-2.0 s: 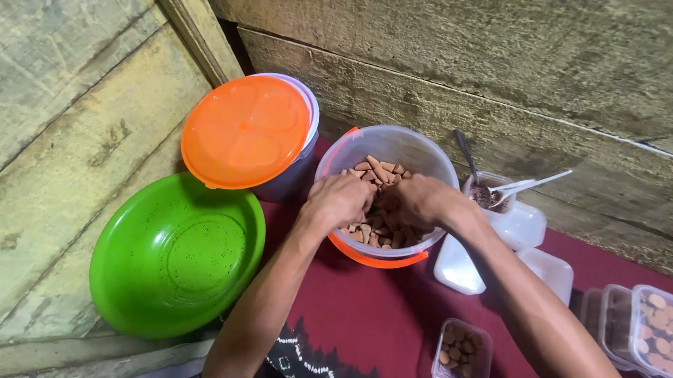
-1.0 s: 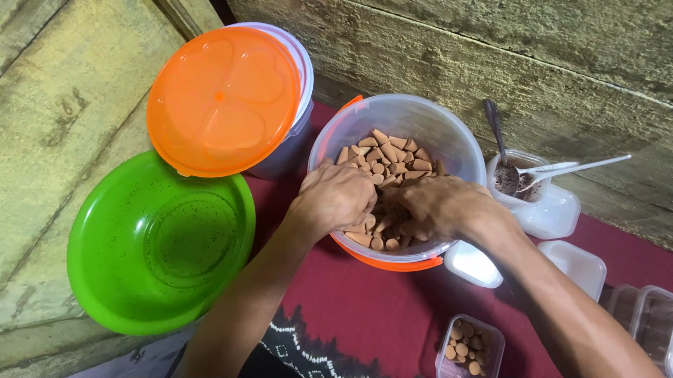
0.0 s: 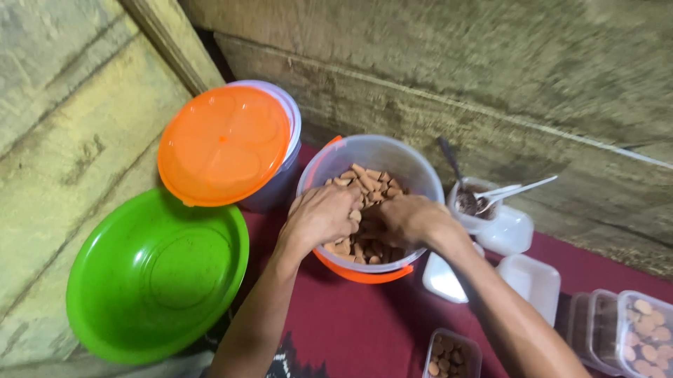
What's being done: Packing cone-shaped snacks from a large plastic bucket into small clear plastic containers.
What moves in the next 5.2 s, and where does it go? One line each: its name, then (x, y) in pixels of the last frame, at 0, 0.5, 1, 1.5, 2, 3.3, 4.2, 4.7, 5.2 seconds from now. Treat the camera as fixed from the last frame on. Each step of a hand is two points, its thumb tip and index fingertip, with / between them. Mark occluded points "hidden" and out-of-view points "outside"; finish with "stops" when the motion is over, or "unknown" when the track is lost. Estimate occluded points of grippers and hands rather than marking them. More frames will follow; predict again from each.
left hand: (354, 223)/(352, 212) (349, 222)/(347, 218) (351, 183)/(348, 169) (357, 193)/(352, 178) (344, 214)/(346, 214) (349, 190)/(345, 188) (337, 203)/(344, 202) (341, 202)/(346, 196) (361, 181)/(369, 180)
right hand: (386, 239)/(392, 231) (387, 232)/(393, 226) (395, 176)/(389, 161) (396, 174)/(393, 160) (396, 175)/(390, 164) stops

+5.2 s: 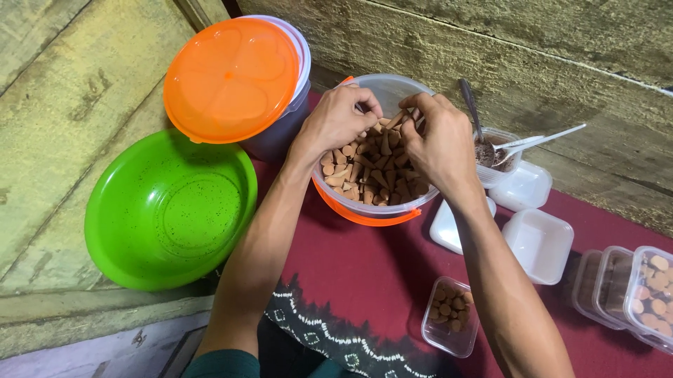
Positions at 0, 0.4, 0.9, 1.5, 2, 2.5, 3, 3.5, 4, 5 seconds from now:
tan cone-shaped snack: (375, 126) (390, 175) (413, 252) (433, 307) (446, 320) (445, 324) stops
brown cone-shaped snack: (395, 120) (397, 111) (482, 232) (491, 324) (488, 339) (473, 341) (474, 341) (485, 345) (478, 340) (457, 335)
left hand: (371, 120)/(379, 120) (380, 96)/(376, 85) (398, 258)/(399, 235) (424, 308)/(428, 296) (436, 322)/(451, 307) (439, 328)/(449, 320) stops
right hand: (409, 119)/(403, 108) (412, 110)/(405, 100) (505, 232)/(482, 218) (503, 332)/(503, 314) (490, 348)/(492, 334) (471, 353)/(474, 336) (477, 353)/(482, 338) (495, 351)/(477, 339) (475, 349)/(474, 330) (460, 348)/(469, 351)

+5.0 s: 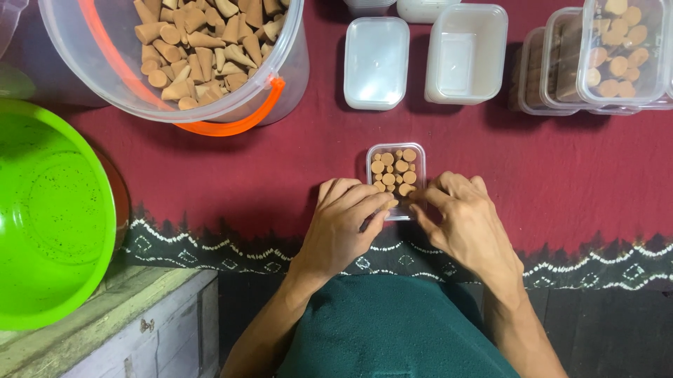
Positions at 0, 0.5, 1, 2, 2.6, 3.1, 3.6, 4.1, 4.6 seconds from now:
tan cone-shaped snack: (391, 204) (391, 204) (388, 201) (406, 202) (402, 203) (387, 200) stops
left hand: (386, 210)/(392, 196) (387, 209)/(392, 197) (384, 207)/(389, 195) (407, 206)/(408, 204) (403, 207)/(406, 201) (389, 204)/(391, 192) (394, 208)/(402, 192) stops
right hand: (417, 211)/(427, 210) (412, 211)/(426, 211) (422, 199)/(425, 195) (423, 196)/(426, 188) (423, 209)/(431, 210) (422, 211)/(427, 208) (428, 197)/(418, 181) (412, 204)/(413, 181) (412, 208)/(412, 196)

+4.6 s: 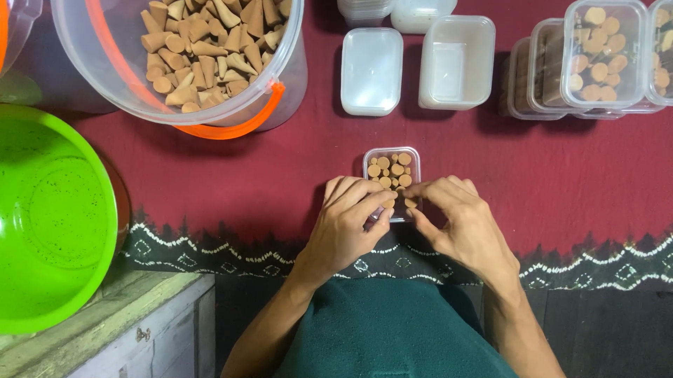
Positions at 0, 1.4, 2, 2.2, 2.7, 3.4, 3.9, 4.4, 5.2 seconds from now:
left hand: (388, 206)/(394, 193) (401, 206)/(401, 208) (400, 207)/(397, 210) (399, 206)/(397, 210) (392, 207)/(405, 191) (382, 208)/(385, 205) (386, 209)/(395, 197) (390, 210)/(395, 200) (384, 214)/(388, 209)
right hand: (407, 210)/(407, 198) (413, 216)/(417, 203) (413, 216)/(426, 209) (417, 209)/(424, 209) (414, 212)/(429, 211) (406, 218)/(425, 204) (417, 209)/(424, 199) (409, 208)/(413, 205) (417, 212)/(426, 210)

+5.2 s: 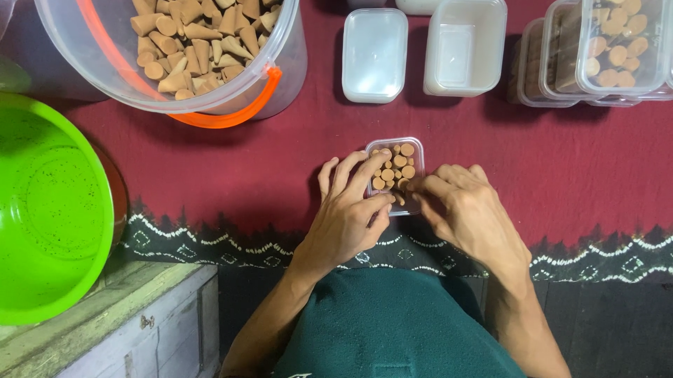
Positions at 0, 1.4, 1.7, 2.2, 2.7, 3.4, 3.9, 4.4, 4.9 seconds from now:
left hand: (385, 205)/(390, 200) (352, 220)/(359, 206) (136, 97)/(131, 74) (203, 56)/(191, 32) (203, 43)/(184, 12) (214, 52)/(213, 36) (194, 57)/(208, 41) (180, 72)/(193, 55) (177, 45)/(186, 35)
right hand: (420, 203)/(429, 201) (411, 189)/(412, 173) (320, 98)/(317, 79) outside outside (261, 4)/outside (254, 6)/outside (256, 12)/outside (215, 11)/outside

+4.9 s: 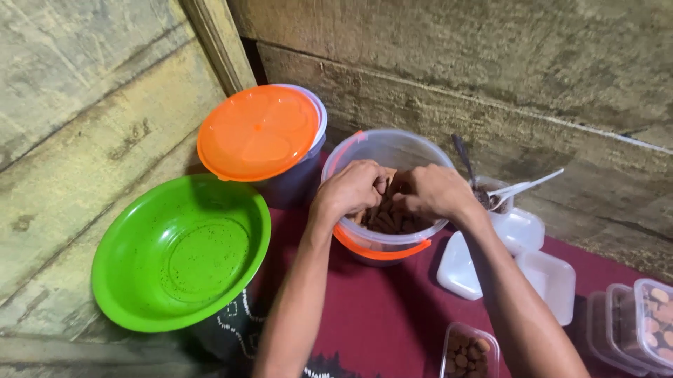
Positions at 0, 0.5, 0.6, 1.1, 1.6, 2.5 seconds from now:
left hand: (373, 204)/(378, 202) (387, 187)/(383, 188) (387, 186)/(385, 187) (384, 170)/(385, 176) (381, 176)/(385, 171) (380, 186)/(388, 177)
right hand: (396, 198)/(409, 195) (396, 190)/(396, 176) (397, 192)/(398, 179) (396, 186)/(398, 174) (401, 178)/(402, 174) (399, 200)/(401, 185)

